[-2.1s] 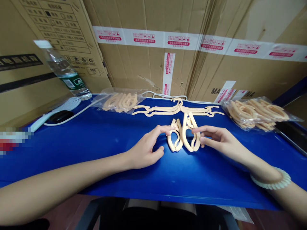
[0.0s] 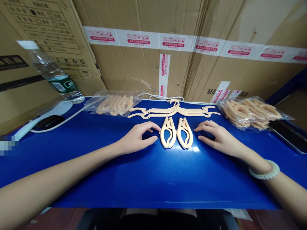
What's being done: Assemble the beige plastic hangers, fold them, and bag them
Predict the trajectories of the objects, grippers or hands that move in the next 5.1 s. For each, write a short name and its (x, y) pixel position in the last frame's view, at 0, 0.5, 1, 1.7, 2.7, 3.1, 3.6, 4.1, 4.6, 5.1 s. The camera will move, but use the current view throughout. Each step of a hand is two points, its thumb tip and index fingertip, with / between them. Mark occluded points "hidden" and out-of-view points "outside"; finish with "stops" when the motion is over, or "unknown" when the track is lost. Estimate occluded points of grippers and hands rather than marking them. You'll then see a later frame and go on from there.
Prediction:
beige folding plastic hanger: (176, 112) (176, 112) (176, 112) (176, 112) (176, 112) (176, 112) (180, 114) (185, 107) (191, 105) (176, 116)
left hand: (156, 136)/(162, 132) (156, 133)/(159, 132) (155, 133)/(158, 132) (154, 134)/(160, 133) (153, 133)/(159, 133) (154, 135)/(160, 134) (154, 134)/(159, 134) (156, 132)/(160, 133) (151, 122)/(144, 105) (156, 130)/(162, 122)
right hand: (199, 137)/(194, 132) (200, 136)/(194, 133) (200, 135)/(195, 133) (200, 135)/(195, 133) (203, 129)/(199, 126) (202, 127)/(200, 113) (205, 123)/(202, 120) (210, 119)/(211, 119) (215, 120)/(214, 117) (208, 129)/(202, 125)

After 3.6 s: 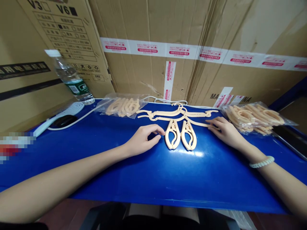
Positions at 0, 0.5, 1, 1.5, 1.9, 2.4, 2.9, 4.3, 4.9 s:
beige folding plastic hanger: (184, 117) (190, 111) (196, 108) (182, 118) (183, 121) (182, 117) (183, 145) (186, 142) (186, 145)
left hand: (159, 135)/(165, 135) (162, 133)/(166, 135) (157, 124)/(150, 108) (162, 132)/(167, 124) (161, 130)/(165, 124) (161, 128)/(163, 121) (166, 134)/(165, 122) (176, 153)/(183, 139) (176, 160)/(186, 138)
right hand: (208, 127)/(205, 123) (213, 123)/(214, 123) (218, 124)/(217, 121) (211, 132)/(206, 128) (218, 128)/(209, 125) (211, 128)/(209, 118) (204, 135)/(205, 124) (196, 156)/(183, 142) (198, 156)/(186, 147)

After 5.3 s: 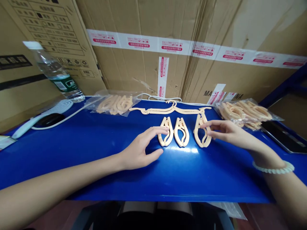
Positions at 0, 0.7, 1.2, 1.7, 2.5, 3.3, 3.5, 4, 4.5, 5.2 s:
beige folding plastic hanger: (166, 132) (162, 130) (159, 129) (158, 130) stops
beige folding plastic hanger: (181, 132) (177, 132) (174, 132) stops
beige folding plastic hanger: (202, 130) (193, 135) (188, 133) stops
left hand: (161, 149)/(170, 134) (165, 164)/(175, 145) (158, 151)/(170, 143) (152, 142)/(164, 137) (154, 142)/(164, 137) (148, 141)/(158, 136) (147, 138)/(156, 133) (163, 163)/(174, 145) (165, 164)/(174, 144) (152, 124)/(153, 122)
right hand: (205, 134)/(198, 128) (196, 149)/(189, 131) (191, 148)/(185, 129) (191, 147)/(184, 129) (190, 147)/(185, 128) (191, 147)/(185, 127) (192, 148)/(186, 127) (193, 149)/(185, 133) (192, 145)/(185, 136) (195, 122)/(193, 110)

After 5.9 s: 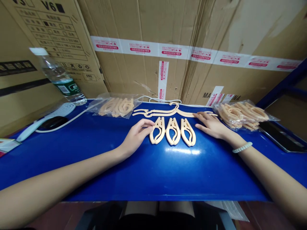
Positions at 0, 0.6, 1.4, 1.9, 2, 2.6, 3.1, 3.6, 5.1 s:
beige folding plastic hanger: (176, 112) (178, 111) (178, 112) (179, 112) (179, 112) (183, 107) (190, 95) (180, 109) (170, 116)
left hand: (154, 126)/(154, 126) (152, 125)/(153, 125) (152, 125)/(153, 125) (152, 126)/(153, 125) (152, 126)/(153, 125) (151, 126)/(152, 124) (150, 125)/(149, 119) (147, 124)/(138, 110) (152, 127)/(156, 121)
right hand: (195, 124)/(193, 114) (204, 121)/(201, 113) (203, 122)/(198, 115) (202, 122)/(200, 119) (201, 122)/(200, 120) (203, 120)/(205, 120) (212, 115)/(210, 113) (203, 125)/(202, 124) (206, 129)/(195, 124)

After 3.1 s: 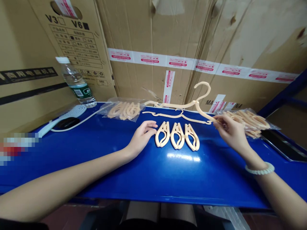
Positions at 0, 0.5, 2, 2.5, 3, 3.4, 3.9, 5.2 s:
beige folding plastic hanger: (196, 103) (186, 115) (178, 121) (179, 122) (180, 142) (180, 142) (182, 139) (206, 133)
left hand: (157, 129)/(156, 123) (154, 128)/(146, 114) (159, 131)/(163, 126) (160, 130)/(161, 123) (165, 133)/(160, 121) (168, 136)/(159, 130) (170, 142)/(173, 137) (169, 147)/(175, 129)
right hand: (215, 122)/(213, 119) (206, 130)/(205, 130) (209, 134)/(199, 129) (206, 132)/(201, 124) (202, 134)/(199, 128) (193, 145)/(192, 143) (193, 151)/(183, 138) (208, 137)/(201, 126)

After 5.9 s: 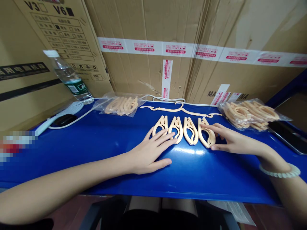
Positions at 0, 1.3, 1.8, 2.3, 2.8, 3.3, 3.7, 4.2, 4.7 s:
left hand: (172, 163)/(179, 141) (157, 133)/(155, 134) (159, 132)/(154, 135) (159, 129)/(154, 135) (157, 125)/(153, 131) (156, 125)/(148, 134) (156, 124)/(152, 129) (156, 123)/(151, 133) (156, 124)/(152, 134)
right hand: (210, 147)/(200, 124) (214, 120)/(220, 127) (213, 120)/(220, 127) (214, 119)/(220, 125) (214, 119)/(221, 126) (215, 118)/(224, 125) (215, 118)/(220, 125) (216, 118)/(220, 124) (215, 118)/(223, 126)

